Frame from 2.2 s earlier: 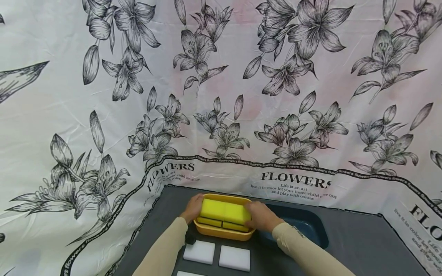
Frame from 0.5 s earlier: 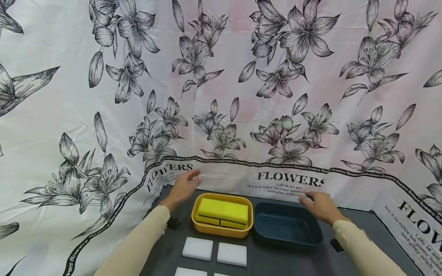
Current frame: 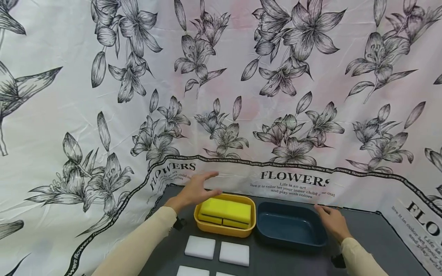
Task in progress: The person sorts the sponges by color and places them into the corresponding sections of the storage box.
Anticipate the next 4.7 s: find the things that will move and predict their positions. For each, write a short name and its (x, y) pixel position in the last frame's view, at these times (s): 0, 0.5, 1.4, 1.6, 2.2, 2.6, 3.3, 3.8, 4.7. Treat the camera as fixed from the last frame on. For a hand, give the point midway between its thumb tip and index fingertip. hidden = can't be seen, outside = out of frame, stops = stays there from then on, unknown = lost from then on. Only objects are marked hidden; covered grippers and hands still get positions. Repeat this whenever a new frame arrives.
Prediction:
white sponge: (234, 254) (234, 254) (234, 254) (234, 254) (235, 253) (237, 252) (268, 221) (286, 221) (298, 230)
left hand: (224, 181) (234, 210) (231, 253) (231, 254) (232, 254) (235, 252) (264, 222) (283, 221) (296, 231)
right hand: (320, 203) (316, 208) (320, 213) stops

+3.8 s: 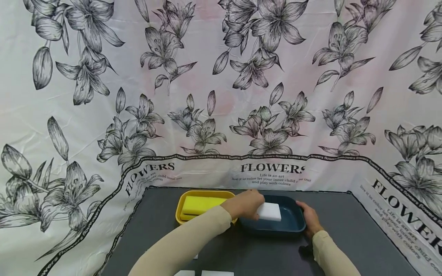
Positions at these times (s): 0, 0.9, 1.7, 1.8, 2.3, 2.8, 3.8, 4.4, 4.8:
white sponge: (267, 212) (280, 218) (283, 218) stops
left hand: (264, 212) (277, 219) (281, 220) (281, 218) (272, 213) (265, 216) (228, 250) unknown

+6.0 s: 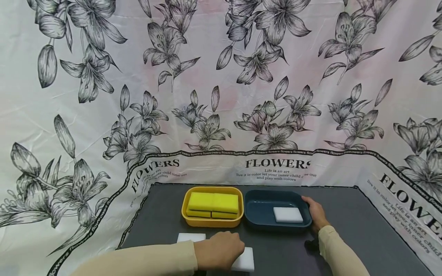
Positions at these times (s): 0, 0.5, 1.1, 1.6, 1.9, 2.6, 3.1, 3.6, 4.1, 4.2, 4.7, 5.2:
white sponge: (239, 259) (263, 225) (281, 211) (290, 208) (290, 208) (292, 214) stops
left hand: (240, 262) (261, 227) (281, 213) (290, 211) (290, 210) (290, 215) (285, 213) (276, 209) (258, 214) (253, 216) (225, 224) (202, 232)

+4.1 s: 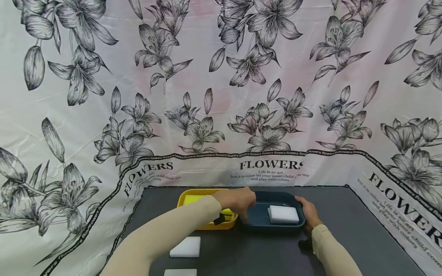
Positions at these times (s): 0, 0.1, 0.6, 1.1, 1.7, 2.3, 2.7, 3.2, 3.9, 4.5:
white sponge: (185, 247) (185, 247) (185, 247) (185, 247) (185, 247) (183, 249) (186, 247) (209, 229) (249, 210) (260, 212)
left hand: (253, 215) (248, 217) (220, 226) (197, 235) (189, 245) (191, 249) (194, 246) (217, 227) (254, 210) (265, 210)

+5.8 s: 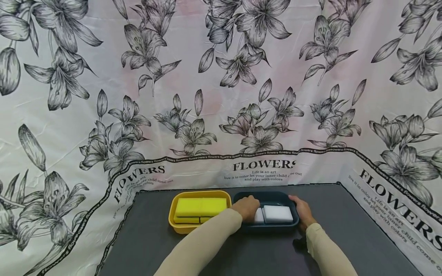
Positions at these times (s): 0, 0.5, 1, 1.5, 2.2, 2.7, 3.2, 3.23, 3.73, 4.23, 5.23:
white sponge: outside outside outside outside outside outside outside outside outside (185, 273) (246, 213)
left hand: (257, 214) (252, 211) (244, 211) (235, 216) (205, 241) (188, 269) unknown

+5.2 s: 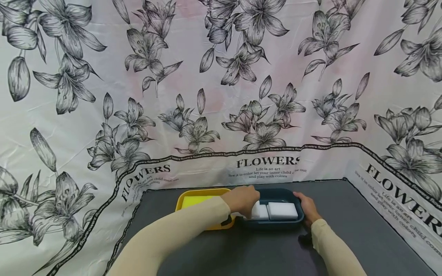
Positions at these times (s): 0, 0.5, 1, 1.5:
white sponge: (248, 209) (257, 208) (257, 208) hidden
left hand: (255, 210) (264, 209) (264, 211) unknown

